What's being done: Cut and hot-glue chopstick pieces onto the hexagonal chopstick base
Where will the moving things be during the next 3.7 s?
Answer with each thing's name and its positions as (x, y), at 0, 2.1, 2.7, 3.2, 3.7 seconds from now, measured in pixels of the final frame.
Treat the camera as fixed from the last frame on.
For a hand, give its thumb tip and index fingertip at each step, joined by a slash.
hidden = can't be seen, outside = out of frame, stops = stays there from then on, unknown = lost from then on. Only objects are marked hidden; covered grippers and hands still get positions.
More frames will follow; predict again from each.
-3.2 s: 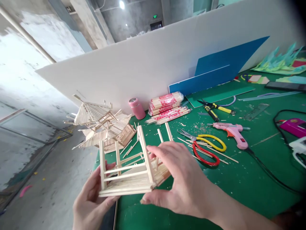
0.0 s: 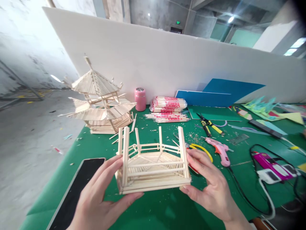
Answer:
left hand: (137, 188)/(127, 162) (130, 184)/(123, 159) (128, 184)/(118, 153) (134, 188)/(124, 160) (133, 188)/(126, 162)
right hand: (183, 185)/(185, 156) (179, 184)/(182, 154) (178, 180)/(180, 154) (182, 184)/(185, 157) (183, 186)/(185, 158)

